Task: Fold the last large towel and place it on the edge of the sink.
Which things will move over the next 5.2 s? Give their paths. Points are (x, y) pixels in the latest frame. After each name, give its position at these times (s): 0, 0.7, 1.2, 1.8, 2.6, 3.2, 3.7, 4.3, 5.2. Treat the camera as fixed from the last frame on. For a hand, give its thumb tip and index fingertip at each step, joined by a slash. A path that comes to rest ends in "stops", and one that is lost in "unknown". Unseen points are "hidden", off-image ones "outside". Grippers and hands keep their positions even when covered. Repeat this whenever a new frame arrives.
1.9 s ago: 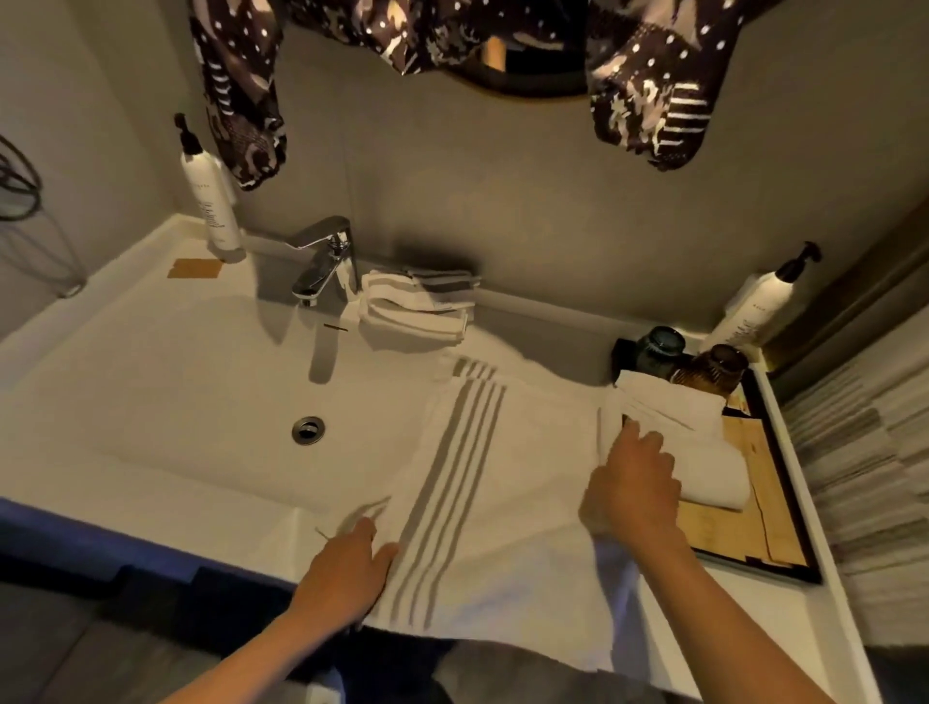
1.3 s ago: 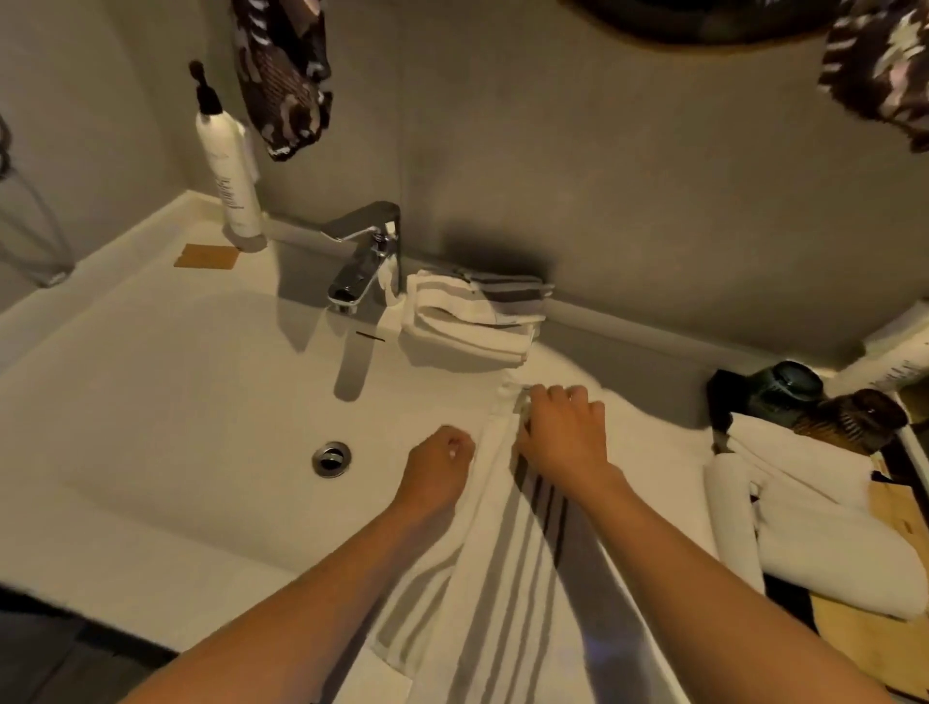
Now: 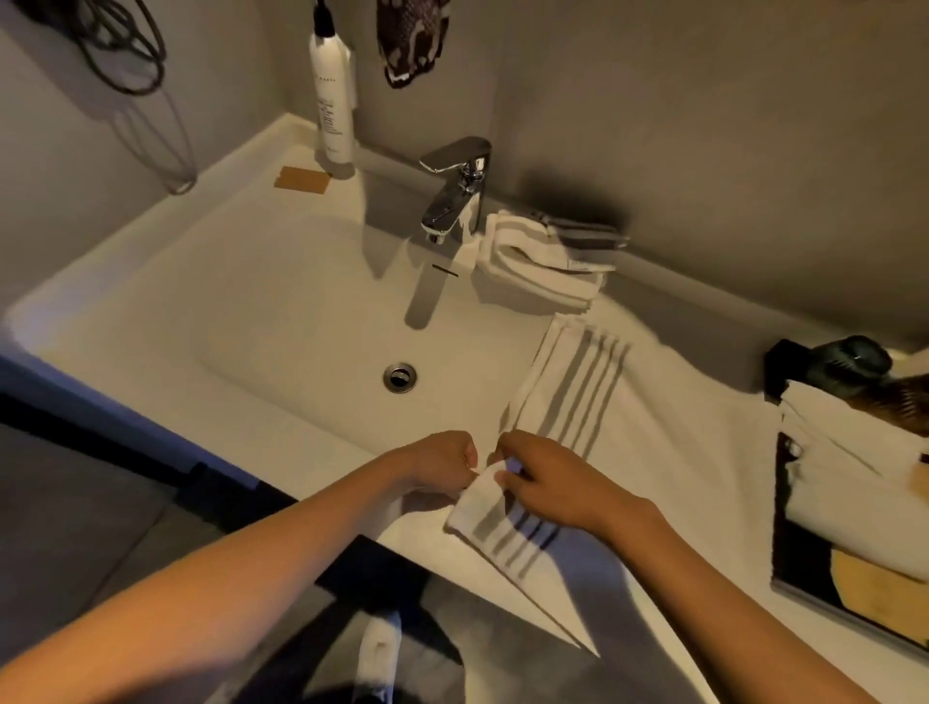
large white towel with grey stripes: (624, 479) (609, 530) (829, 377) (630, 614) (672, 624) (619, 540) (621, 533) (627, 550) (764, 633)
left hand: (480, 485)/(468, 476) (474, 535)/(472, 544) (656, 240)/(638, 205) (467, 699)/(492, 632) (505, 627)/(507, 589) (510, 424)/(497, 432) (536, 403)/(514, 408) (637, 566)/(659, 511) (687, 646)/(689, 597)
right hand: (498, 470)/(505, 474) (689, 615)/(746, 628) outside outside outside (821, 590)/(805, 604) (760, 522)/(783, 551) (674, 555)/(697, 505) (919, 689)/outside

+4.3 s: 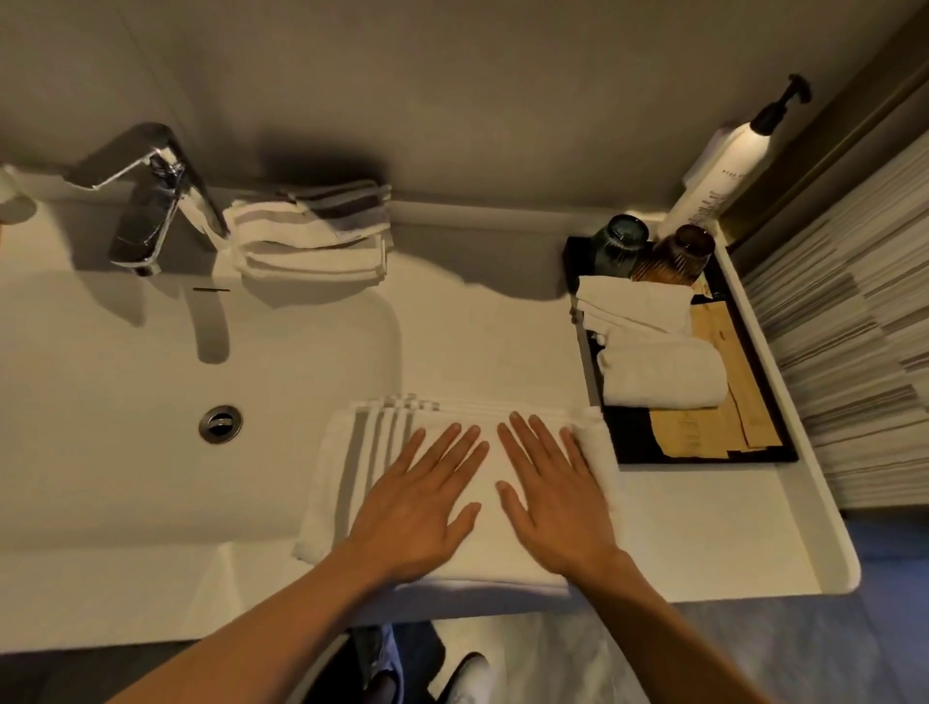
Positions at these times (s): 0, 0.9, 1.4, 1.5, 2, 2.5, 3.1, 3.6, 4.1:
large white towel with grey stripes: (464, 494) (577, 503) (492, 499) (488, 503) (494, 478) (501, 483) (464, 476) stops
left hand: (475, 503)/(480, 445) (528, 548)/(528, 501) (449, 502)/(423, 475) (440, 505)/(424, 460) (464, 522)/(459, 468) (487, 531)/(503, 486) (470, 453)/(462, 450) (437, 469)/(472, 427) (442, 455)/(461, 419)
right hand: (501, 477)/(507, 424) (674, 487)/(692, 470) (521, 502)/(503, 505) (519, 507)/(511, 471) (477, 541)/(471, 484) (529, 492)/(550, 482) (458, 607)/(466, 540) (447, 525)/(445, 479) (422, 549)/(439, 477)

